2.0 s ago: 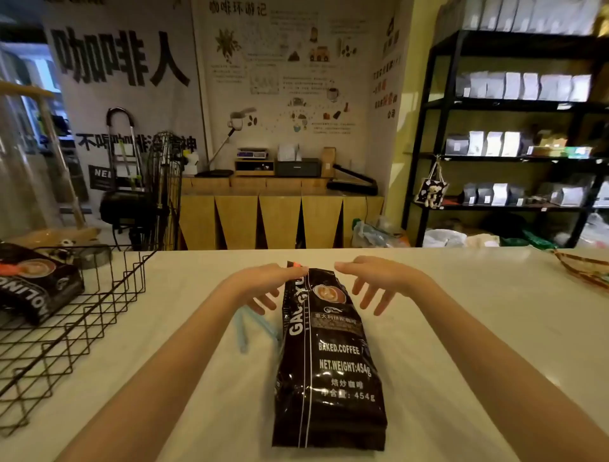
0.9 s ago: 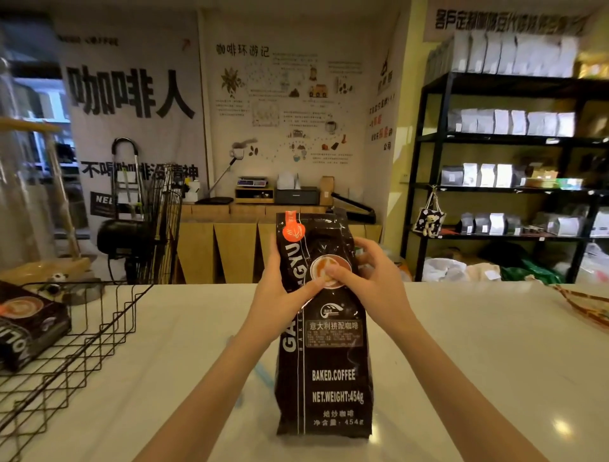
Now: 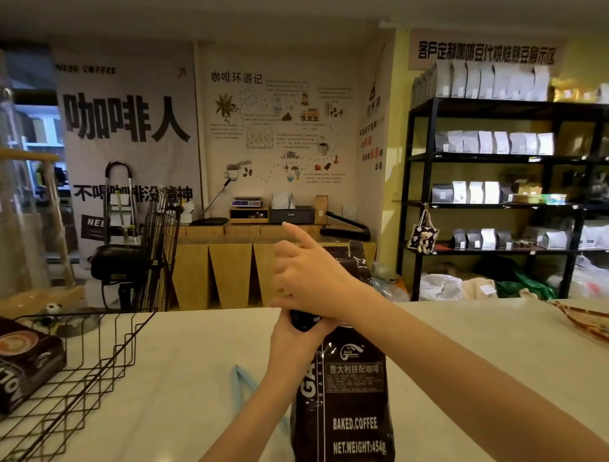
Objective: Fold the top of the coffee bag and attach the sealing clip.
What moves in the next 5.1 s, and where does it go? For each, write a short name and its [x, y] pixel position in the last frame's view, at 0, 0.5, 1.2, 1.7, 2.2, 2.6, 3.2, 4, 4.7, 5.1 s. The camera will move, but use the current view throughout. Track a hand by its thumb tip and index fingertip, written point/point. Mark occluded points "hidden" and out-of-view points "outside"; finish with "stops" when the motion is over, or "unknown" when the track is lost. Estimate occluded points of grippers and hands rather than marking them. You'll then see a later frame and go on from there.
left hand: [343, 313]/[318, 296] [354, 322]/[324, 296] [345, 315]/[334, 308] [322, 309]/[327, 308] [325, 282]/[323, 283] [333, 278]/[333, 280] [326, 264]/[333, 266] [339, 323]/[336, 313] [331, 338]/[323, 325] [327, 341]/[320, 324]
right hand: [266, 299]/[283, 290] [267, 272]/[305, 281] [383, 239]/[397, 217] [354, 296]/[344, 303] [346, 295]/[337, 301] [349, 280]/[343, 279] [349, 278]/[343, 276] [343, 322]/[342, 310] [344, 360]/[346, 333] [345, 358]/[349, 331]

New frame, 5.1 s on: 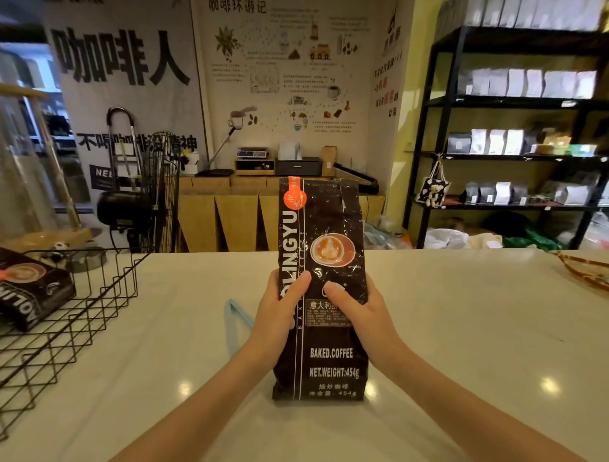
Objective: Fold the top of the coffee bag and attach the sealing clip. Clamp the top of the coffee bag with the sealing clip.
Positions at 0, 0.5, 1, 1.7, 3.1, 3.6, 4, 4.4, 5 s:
dark brown coffee bag: [322, 295] [327, 298] [324, 298] [325, 306] [324, 310] stops
light blue sealing clip: [238, 322] [238, 322] [238, 322] [238, 322] [238, 322] [238, 322] [242, 326] [247, 312] [230, 243]
left hand: [308, 273]/[303, 258] [315, 269]/[311, 258] [293, 203]/[283, 163] [311, 219]/[315, 218] [307, 221]/[315, 223] [269, 223]/[279, 220] [219, 314]/[240, 310] [231, 326]/[234, 321] [199, 263]/[210, 259]
right hand: [324, 288]/[331, 266] [356, 203]/[343, 208] [348, 202]/[350, 187] [348, 223]/[343, 206] [344, 224]/[341, 222] stops

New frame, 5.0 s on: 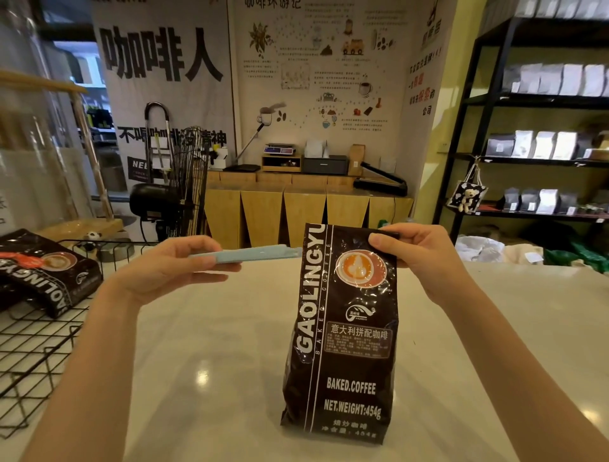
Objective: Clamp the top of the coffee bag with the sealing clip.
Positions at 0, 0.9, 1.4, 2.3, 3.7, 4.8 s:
dark brown coffee bag: [343, 330] [343, 335] [341, 332] [345, 336] [323, 331] [330, 333]
light blue sealing clip: [247, 254] [351, 241] [353, 233] [355, 247] [356, 240] [369, 243]
left hand: [216, 269]/[228, 264] [327, 250]/[333, 224] [322, 252]/[334, 229] [332, 257]/[338, 246] [368, 249]/[357, 240] [375, 256]/[367, 217]
right hand: [371, 236]/[369, 234] [369, 236]/[362, 231] [370, 241]/[365, 222] [380, 235]/[366, 238] [375, 247]/[363, 236] [391, 246]/[381, 231]

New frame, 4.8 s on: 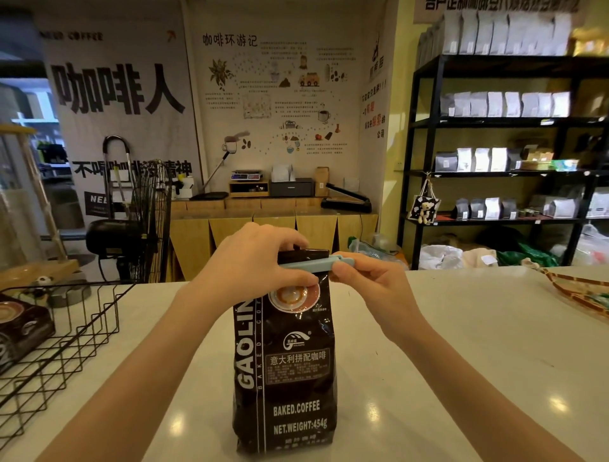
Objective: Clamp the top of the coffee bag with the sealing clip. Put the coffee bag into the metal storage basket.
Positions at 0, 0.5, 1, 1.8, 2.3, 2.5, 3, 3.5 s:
dark brown coffee bag: [285, 352] [284, 349] [272, 338] outside outside outside outside outside
light blue sealing clip: [304, 266] [288, 266] [267, 256] outside outside outside outside outside
left hand: [321, 275]/[314, 240] [273, 306]/[274, 293] [253, 288]/[254, 283] outside outside outside outside outside
right hand: [335, 265]/[325, 252] [316, 285]/[313, 263] [283, 338]/[281, 308] [32, 230]/[38, 225] outside outside outside outside

